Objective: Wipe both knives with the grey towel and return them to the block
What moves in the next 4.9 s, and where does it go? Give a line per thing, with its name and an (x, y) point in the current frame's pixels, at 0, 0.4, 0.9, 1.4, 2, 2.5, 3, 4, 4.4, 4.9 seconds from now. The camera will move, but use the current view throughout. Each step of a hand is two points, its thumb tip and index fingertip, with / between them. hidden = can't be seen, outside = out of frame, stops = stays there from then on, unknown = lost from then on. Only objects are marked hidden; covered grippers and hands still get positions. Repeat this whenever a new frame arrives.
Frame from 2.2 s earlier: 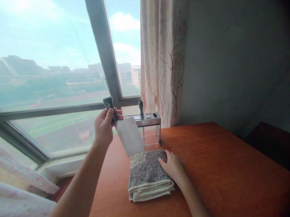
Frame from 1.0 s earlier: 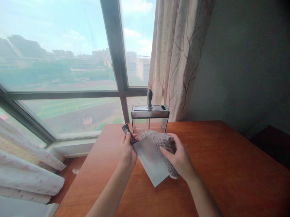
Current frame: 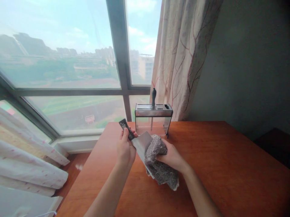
cleaver with black handle: (142, 146) (146, 150) (146, 153) (147, 158) (147, 162) (146, 162) (146, 164) (143, 160) (149, 169) (142, 160)
grey towel: (159, 164) (165, 165) (160, 166) (165, 169) (167, 171) (164, 170) (165, 173) (168, 178) (166, 171) (164, 177)
left hand: (127, 128)/(129, 129) (131, 128)/(134, 129) (137, 130)/(138, 131) (137, 131)/(140, 140) (136, 131)/(139, 141) (134, 132)/(138, 142) (134, 133)/(138, 142) (128, 131)/(132, 140) (141, 135)/(143, 146) (127, 131)/(131, 140)
right hand: (154, 158)/(154, 141) (162, 149)/(156, 148) (153, 158)/(154, 145) (157, 162)/(155, 151) (158, 165)/(155, 155) (156, 160)/(154, 150) (155, 165)/(153, 155) (159, 171)/(155, 162) (157, 164)/(154, 156) (155, 167)/(152, 158)

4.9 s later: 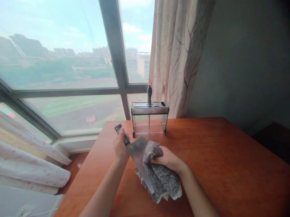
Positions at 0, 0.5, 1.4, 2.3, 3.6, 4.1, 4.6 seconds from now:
cleaver with black handle: (139, 157) (140, 157) (138, 156) (139, 135) (148, 136) stops
grey towel: (160, 172) (162, 176) (160, 176) (160, 152) (172, 147) (171, 150) (173, 151)
left hand: (123, 130)/(128, 138) (124, 130)/(128, 138) (120, 129)/(126, 137) (112, 132)/(120, 137) (130, 138)/(138, 141) (128, 136)/(134, 144) (130, 138)/(136, 145)
right hand: (151, 164)/(148, 155) (152, 167)/(149, 158) (150, 167)/(146, 157) (163, 141)/(163, 138) (181, 134)/(170, 136) (179, 135)/(169, 139) (182, 136)/(175, 138)

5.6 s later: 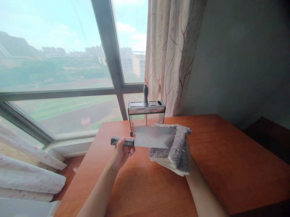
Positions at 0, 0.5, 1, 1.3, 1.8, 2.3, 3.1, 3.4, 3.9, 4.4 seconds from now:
cleaver with black handle: (146, 137) (146, 131) (150, 135) (147, 128) (156, 131) (155, 132) (153, 128) (151, 127) (153, 129) (159, 134)
grey towel: (171, 147) (172, 147) (178, 139) (170, 145) (160, 146) (169, 137) (154, 148) (166, 142) (167, 139) (174, 134)
left hand: (127, 137)/(134, 144) (127, 137)/(134, 137) (131, 138)/(138, 139) (129, 136)/(137, 136) (143, 143)/(149, 140) (142, 142)/(149, 140) (136, 139)/(143, 137) (134, 138)/(141, 136) (138, 141)/(145, 138) (145, 145)/(152, 143)

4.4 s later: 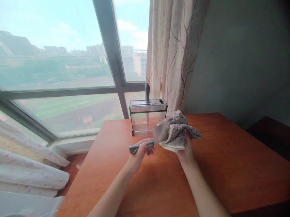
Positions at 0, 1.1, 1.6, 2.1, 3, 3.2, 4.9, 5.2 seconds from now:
cleaver with black handle: (161, 133) (158, 131) (147, 134) (158, 133) (158, 130) (161, 131) (166, 124) (162, 125)
grey towel: (176, 132) (181, 132) (173, 144) (183, 134) (168, 136) (177, 133) (167, 136) (164, 139)
left hand: (147, 143)/(153, 141) (140, 139)/(148, 138) (130, 136)/(136, 138) (139, 139)/(147, 137) (147, 142)/(152, 141) (147, 141)/(153, 141) (151, 144)/(151, 143) (147, 140)/(148, 141)
right hand: (183, 130)/(178, 127) (185, 128)/(182, 125) (171, 138)/(171, 134) (193, 127)/(181, 124) (170, 133)/(165, 131) (179, 129)/(174, 126) (169, 133)/(163, 133) unknown

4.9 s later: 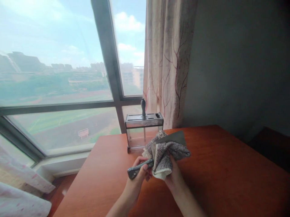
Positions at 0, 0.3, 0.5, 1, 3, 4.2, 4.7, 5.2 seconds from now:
cleaver with black handle: (162, 141) (158, 141) (156, 141) (149, 140) (153, 146) (139, 144) (128, 156) (131, 172)
grey towel: (164, 154) (161, 158) (159, 160) (158, 162) (175, 151) (166, 157) (159, 172) (153, 193)
left hand: (147, 164)/(147, 163) (142, 161)/(144, 161) (136, 157)/(140, 160) (132, 155)/(136, 159) (131, 156)/(134, 159) (113, 142)/(119, 146) (101, 142)/(110, 148) (123, 135)/(125, 146)

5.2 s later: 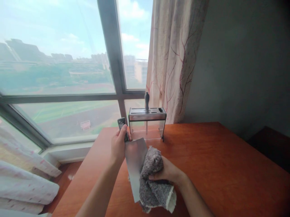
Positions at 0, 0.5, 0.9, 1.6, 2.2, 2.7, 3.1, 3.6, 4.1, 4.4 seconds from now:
cleaver with black handle: (135, 161) (142, 166) (141, 163) (138, 161) (140, 160) (129, 138) (142, 137) (148, 136) (159, 137) (165, 133)
grey towel: (155, 180) (158, 164) (157, 162) (154, 171) (156, 166) (158, 157) (166, 149) (173, 145) (171, 147) (166, 148)
left hand: (127, 126)/(129, 138) (143, 132)/(143, 144) (147, 126)/(146, 139) (140, 126)/(141, 138) (130, 127)/(134, 138) (95, 132)/(108, 136) (120, 135)/(125, 140) (130, 139)/(132, 142) (147, 148)/(150, 149) (150, 152)/(152, 157)
right hand: (150, 181)/(147, 164) (155, 160)/(153, 150) (155, 156)/(153, 149) (150, 171)/(149, 158) (153, 161)/(153, 152) (161, 151)/(158, 146) (169, 143)/(167, 139) (179, 140)/(172, 137) (174, 143)/(166, 139) (170, 143)/(165, 140)

